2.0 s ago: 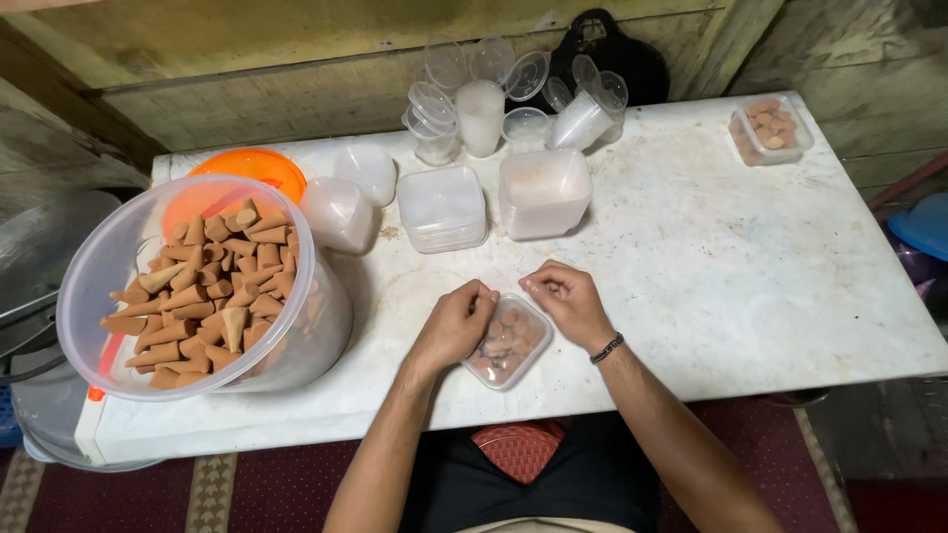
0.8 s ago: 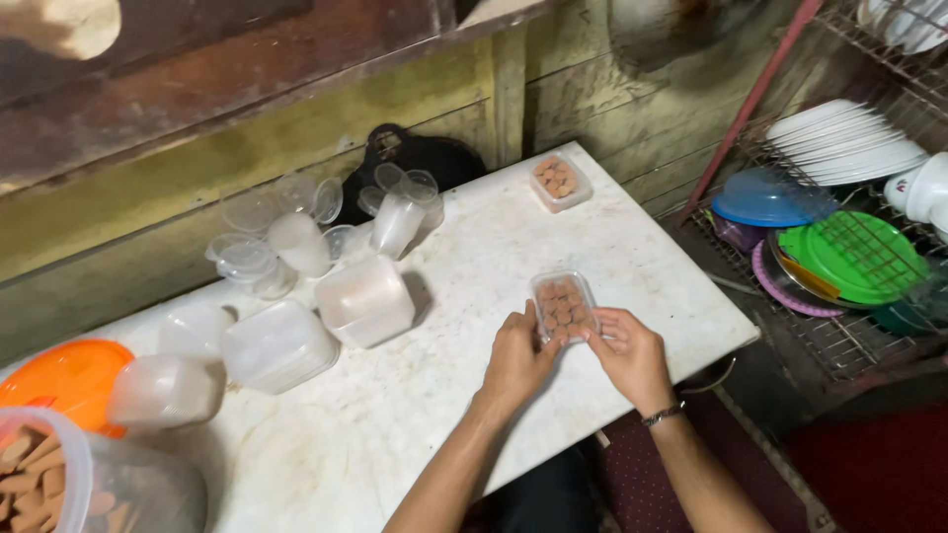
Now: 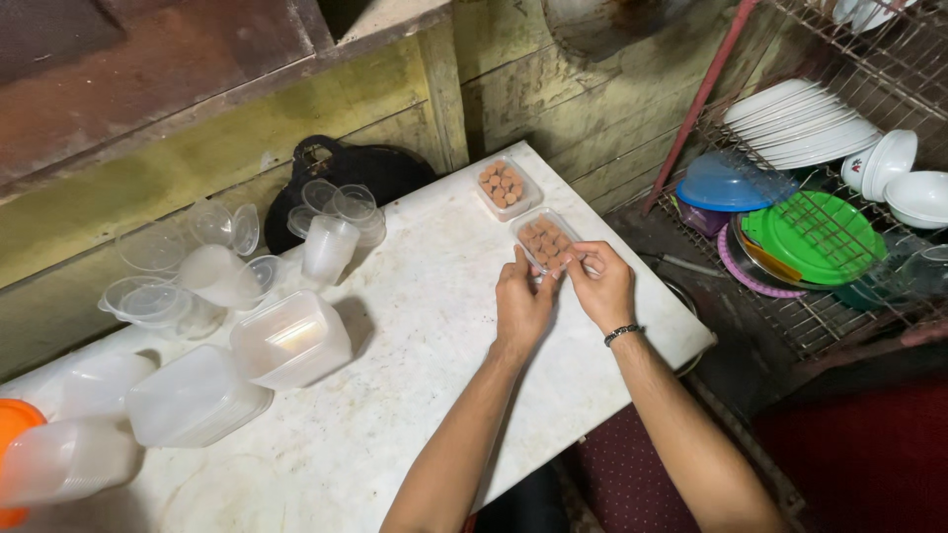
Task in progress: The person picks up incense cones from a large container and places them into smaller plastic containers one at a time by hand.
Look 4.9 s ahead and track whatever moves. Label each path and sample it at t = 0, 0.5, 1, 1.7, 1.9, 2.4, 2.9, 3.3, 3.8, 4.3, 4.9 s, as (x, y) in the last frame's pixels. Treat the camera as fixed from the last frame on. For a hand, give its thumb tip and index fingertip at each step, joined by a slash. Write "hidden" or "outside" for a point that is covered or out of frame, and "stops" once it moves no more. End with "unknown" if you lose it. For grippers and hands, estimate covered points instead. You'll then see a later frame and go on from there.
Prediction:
lidded clear plastic box filled with incense cones: (547, 243) (525, 178) (504, 167) (498, 170) stops
open clear plastic box: (289, 336) (289, 336) (289, 336) (289, 336) (289, 336) (289, 336) (289, 336) (289, 336) (282, 325) (284, 325) (266, 311)
left hand: (557, 272)/(517, 247) (511, 207)/(498, 188) (484, 201)/(480, 177) (485, 209)/(474, 179) (486, 214)/(473, 182) (487, 214)/(472, 183) (471, 243)/(456, 212) (293, 391)/(292, 367) (257, 396)/(164, 327) (263, 379)/(170, 310) (264, 380)/(172, 311)
right hand: (569, 259)/(575, 246) (566, 204)/(556, 180) (546, 189)/(531, 164) (539, 198)/(524, 170) (539, 202)/(524, 173) (535, 205)/(523, 169) (541, 226)/(532, 187) (352, 344)/(321, 334) (283, 366)/(255, 313) (285, 365)/(250, 305) (272, 361)/(237, 287)

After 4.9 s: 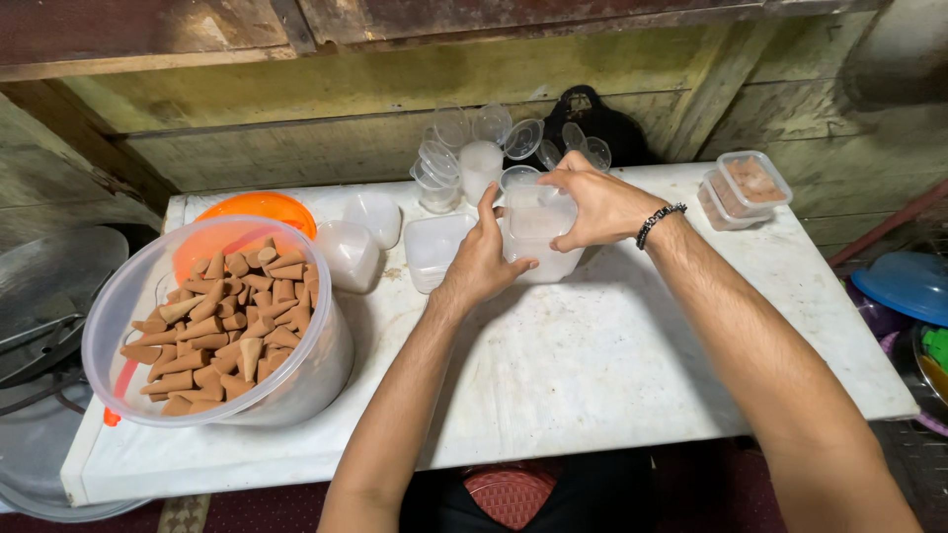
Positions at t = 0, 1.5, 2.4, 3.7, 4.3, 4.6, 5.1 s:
open clear plastic box: (539, 216) (504, 381) stops
brown incense cone: hidden hidden (188, 291) (489, 370) (483, 368) stops
left hand: (533, 267)/(493, 185) (289, 349)/(300, 328) (143, 309)/(150, 301) (463, 349)/(473, 346) (461, 354)/(472, 354) (449, 349)/(451, 340) (182, 327)/(192, 308)
right hand: (557, 254)/(542, 186) (380, 345)/(360, 302) (212, 301)/(211, 294) (502, 369)/(507, 369) (485, 368)/(487, 367) (487, 356)/(482, 345) (287, 344)/(270, 340)

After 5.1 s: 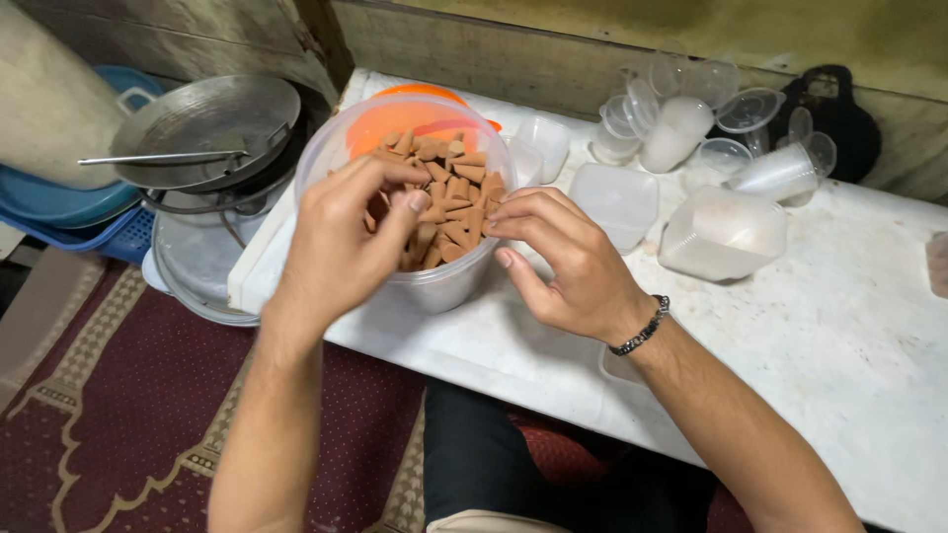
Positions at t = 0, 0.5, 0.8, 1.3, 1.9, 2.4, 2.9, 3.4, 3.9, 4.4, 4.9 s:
brown incense cone: hidden hidden (385, 201) (636, 315) (658, 343) (631, 346) stops
left hand: (414, 192)/(430, 178) (378, 208)/(367, 202) (372, 193)/(366, 198) (635, 318)/(636, 301) (650, 318)/(653, 289) (616, 314)/(627, 309) (615, 315)/(627, 317) (616, 316)/(629, 318) (560, 318)/(570, 291) (383, 182)/(393, 163) (418, 219)/(425, 204)
right hand: (499, 245)/(485, 235) (478, 253)/(464, 242) (487, 260)/(467, 244) (654, 329)/(667, 306) (673, 356)/(664, 329) (648, 350)/(642, 342) (639, 349)/(636, 341) (652, 346)/(651, 335) (594, 290)/(592, 279) (473, 176)/(451, 173) (460, 164)/(448, 156)

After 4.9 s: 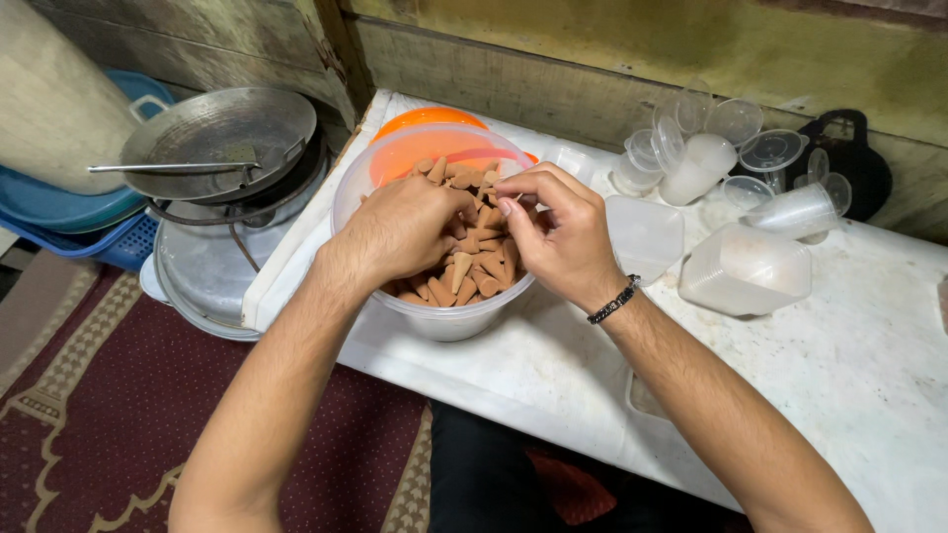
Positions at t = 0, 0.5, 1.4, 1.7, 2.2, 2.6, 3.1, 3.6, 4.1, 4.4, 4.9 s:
brown incense cone: hidden (448, 228) (670, 384) (673, 374) (693, 374) (660, 379) stops
left hand: (451, 244)/(458, 230) (441, 230)/(446, 203) (675, 397)/(691, 371) (673, 393)/(676, 366) (675, 363)/(681, 332) (656, 361)/(671, 340) (657, 360)/(670, 343) (661, 361)/(674, 340) (499, 259)/(525, 226) (450, 202)/(456, 187) (478, 191)/(482, 182)
right hand: (506, 195)/(495, 187) (519, 199)/(508, 186) (724, 397)/(724, 374) (716, 391)/(722, 376) (732, 383)/(731, 372) (687, 387)/(682, 382) (681, 387)/(677, 379) (690, 384)/(688, 367) (562, 256)/(554, 255) (528, 169)/(495, 159) (543, 164)/(516, 142)

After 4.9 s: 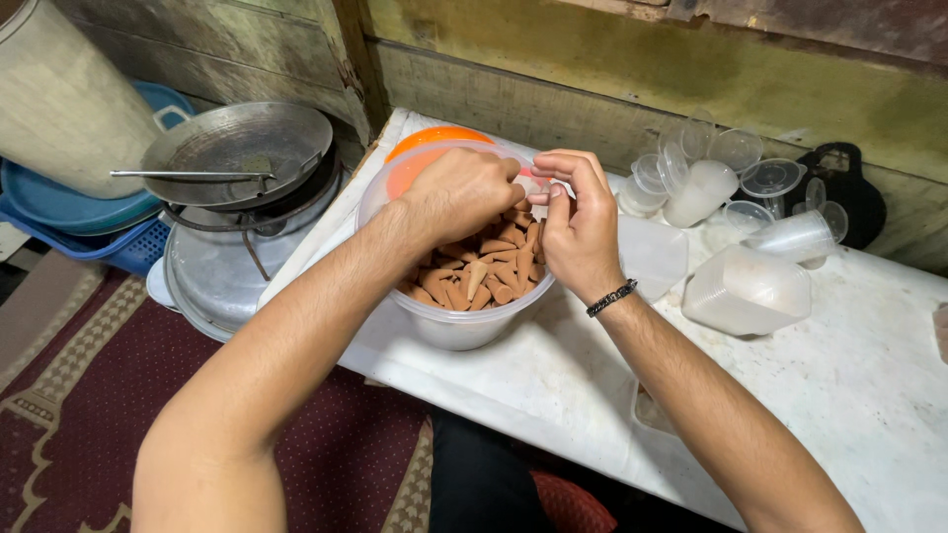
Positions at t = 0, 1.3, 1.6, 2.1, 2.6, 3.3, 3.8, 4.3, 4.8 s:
brown incense cone: (521, 203) (737, 391) (722, 414) (691, 402) (690, 401) (696, 400) hidden hidden hidden
left hand: (496, 207)/(501, 199) (708, 396)/(717, 372) (674, 360)/(677, 338) (666, 367)/(673, 347) (667, 368)/(674, 348) (668, 366)/(675, 348) (670, 363)/(678, 338) (432, 223)/(443, 195) (418, 212)/(434, 201)
right hand: (564, 183)/(539, 162) (740, 406)/(742, 376) (734, 421)/(725, 410) (701, 413)/(701, 406) (700, 412)/(699, 406) (710, 412)/(708, 402) (690, 385)/(687, 369) (528, 221)/(514, 214) (500, 207)/(480, 199)

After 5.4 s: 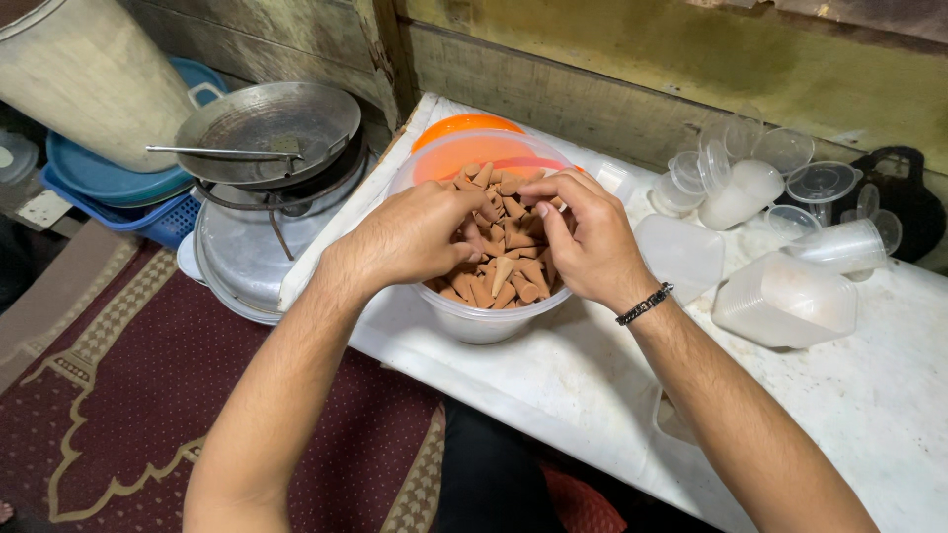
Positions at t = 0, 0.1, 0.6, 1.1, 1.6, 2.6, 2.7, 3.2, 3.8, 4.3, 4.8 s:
brown incense cone: hidden hidden (486, 263) (655, 354) (761, 416) (668, 407) (668, 406) (667, 407) (667, 408) (667, 408) hidden
left hand: (473, 250)/(487, 226) (480, 258)/(494, 232) (479, 264)/(501, 225) (659, 354)/(679, 300) (745, 413)/(779, 371) (667, 372)/(680, 355) (667, 371)/(679, 355) (667, 372)/(679, 356) (669, 364)/(681, 342) (595, 305)/(608, 269) (476, 234)/(490, 215)
right hand: (543, 202)/(523, 193) (543, 202)/(522, 194) (544, 202)/(524, 194) (682, 353)/(680, 338) (758, 425)/(764, 409) (675, 418)/(676, 416) (672, 417)/(675, 415) (672, 418)/(673, 411) (698, 415)/(694, 401) (642, 289)/(640, 264) (576, 177)/(566, 144)

